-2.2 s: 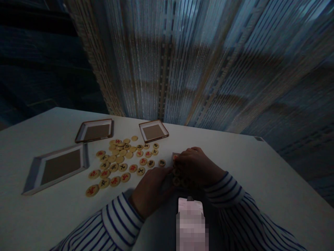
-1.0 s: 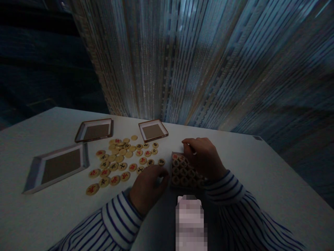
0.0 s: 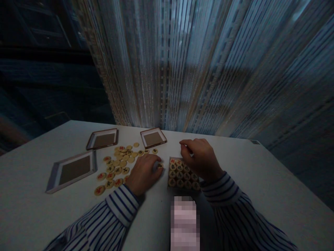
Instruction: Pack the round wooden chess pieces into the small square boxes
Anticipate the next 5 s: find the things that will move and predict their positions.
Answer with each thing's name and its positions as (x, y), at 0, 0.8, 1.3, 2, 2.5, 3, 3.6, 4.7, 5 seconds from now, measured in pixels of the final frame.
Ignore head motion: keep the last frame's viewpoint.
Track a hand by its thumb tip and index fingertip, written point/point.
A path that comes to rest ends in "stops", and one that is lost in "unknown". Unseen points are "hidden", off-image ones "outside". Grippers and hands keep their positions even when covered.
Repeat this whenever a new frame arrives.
right hand: (184, 147)/(179, 145) (179, 151)/(176, 147) (178, 153)/(175, 151) (171, 159)/(168, 160) (165, 164)/(162, 163) (167, 162)/(163, 162) (164, 168)/(160, 160) (162, 167)/(161, 161) (164, 166)/(162, 160)

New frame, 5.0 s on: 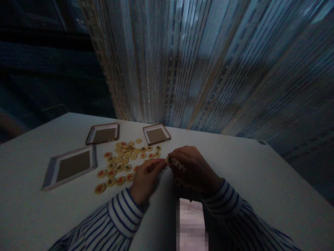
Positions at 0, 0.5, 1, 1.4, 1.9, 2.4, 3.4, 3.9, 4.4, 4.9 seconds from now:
round wooden chess piece with black character: (169, 160) (177, 153) (181, 153) (182, 155) (180, 157) (179, 158) stops
left hand: (166, 162)/(166, 162) (170, 174)/(171, 166) (172, 178)/(173, 168) (169, 175)/(173, 170) (169, 175)/(173, 170) (168, 174)/(172, 170) (168, 175)/(173, 170) (168, 176)/(172, 170) (173, 179)/(174, 169) (174, 190)/(175, 171)
right hand: (171, 166)/(168, 159) (179, 158)/(175, 151) (180, 157)/(179, 151) (181, 158)/(180, 153) (180, 160)/(179, 156) (181, 161)/(179, 157) (182, 159)/(181, 159) (181, 159)/(181, 159) (183, 156)/(183, 154) (205, 185)/(202, 171)

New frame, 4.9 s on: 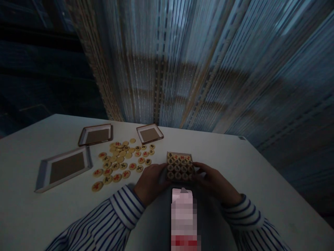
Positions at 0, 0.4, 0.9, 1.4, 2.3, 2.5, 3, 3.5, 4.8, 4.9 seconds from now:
left hand: (168, 182)/(168, 166) (167, 180)/(168, 167) (166, 179)/(168, 167) (164, 183)/(165, 176) (141, 172)/(142, 163) (141, 172)/(141, 164) (140, 172)/(140, 165) (141, 172)/(141, 166) (141, 167)/(142, 161) (141, 167)/(142, 160)
right hand: (194, 175)/(191, 164) (194, 182)/(191, 167) (194, 181)/(191, 167) (197, 174)/(195, 166) (164, 167)/(159, 158) (158, 168)/(155, 159) (160, 168)/(156, 159) stops

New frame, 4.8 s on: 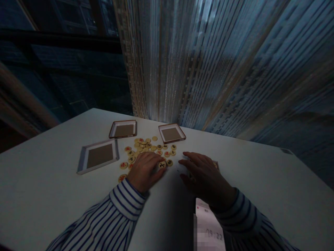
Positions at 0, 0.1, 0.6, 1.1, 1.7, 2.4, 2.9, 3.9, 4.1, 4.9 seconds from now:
round wooden chess piece with black cross-like character: (162, 165) (163, 164) (168, 165) (173, 165) (176, 169) (185, 163) (201, 156) (208, 156) (206, 156) (201, 159)
left hand: (164, 168)/(165, 161) (164, 168)/(165, 160) (171, 171)/(171, 161) (172, 165)/(173, 159) (176, 169)/(174, 165) (183, 164)/(182, 159) (199, 156)/(198, 154) (193, 179)/(194, 166) (190, 175)/(193, 166) (188, 173)/(193, 166)
right hand: (184, 175)/(179, 163) (184, 175)/(179, 163) (184, 171)/(179, 164) (178, 173)/(175, 166) (180, 174)/(176, 167) (185, 170)/(183, 160) (199, 161)/(197, 153) (210, 160)/(207, 155) (207, 160)/(205, 155) (203, 161)/(201, 156)

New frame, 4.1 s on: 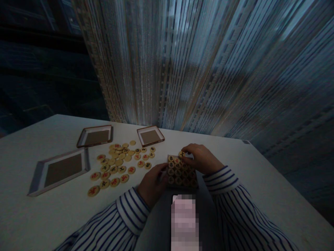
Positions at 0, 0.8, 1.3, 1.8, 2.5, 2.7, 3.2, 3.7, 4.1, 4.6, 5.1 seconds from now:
round wooden chess piece with black cross-like character: (182, 154) (178, 158) (178, 158) (178, 158) (177, 158) stops
left hand: (167, 175)/(170, 165) (165, 173)/(170, 166) (165, 173)/(170, 167) (165, 173)/(171, 167) (165, 173)/(170, 167) (165, 173)/(171, 168) (164, 173)/(170, 167) (165, 173)/(170, 167) (164, 174)/(170, 167) (166, 176)/(168, 175) (162, 176)/(164, 178)
right hand: (183, 158)/(181, 153) (180, 159)/(178, 155) (179, 160)/(178, 156) (180, 160)/(178, 157) (182, 160)/(178, 158) (182, 160)/(178, 159) (181, 160)/(179, 159) (181, 160)/(178, 159) (181, 154)/(180, 155) (181, 150)/(181, 150) (187, 143)/(183, 141)

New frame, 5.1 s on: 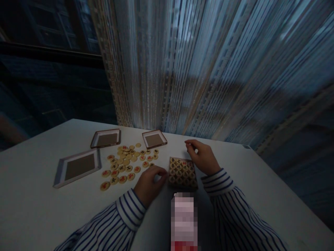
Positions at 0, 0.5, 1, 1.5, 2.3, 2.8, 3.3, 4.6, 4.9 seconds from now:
round wooden chess piece with black character: (143, 152) (143, 152) (141, 150) (144, 149) (144, 148) (152, 140) (162, 139) (175, 140) (182, 140)
left hand: (165, 175)/(166, 176) (136, 163)/(136, 162) (140, 154)/(141, 148) (144, 151)/(142, 149) (144, 148)/(144, 145) (153, 140)/(155, 136) (164, 141)/(164, 136) (174, 141)/(174, 136) (184, 142)/(182, 136)
right hand: (187, 145)/(184, 143) (180, 152)/(176, 149) (161, 150)/(158, 148) (162, 150)/(160, 148) (164, 149)/(161, 146) (167, 147)/(164, 144) (165, 146)/(160, 136) (176, 146)/(174, 137) (186, 145)/(183, 138)

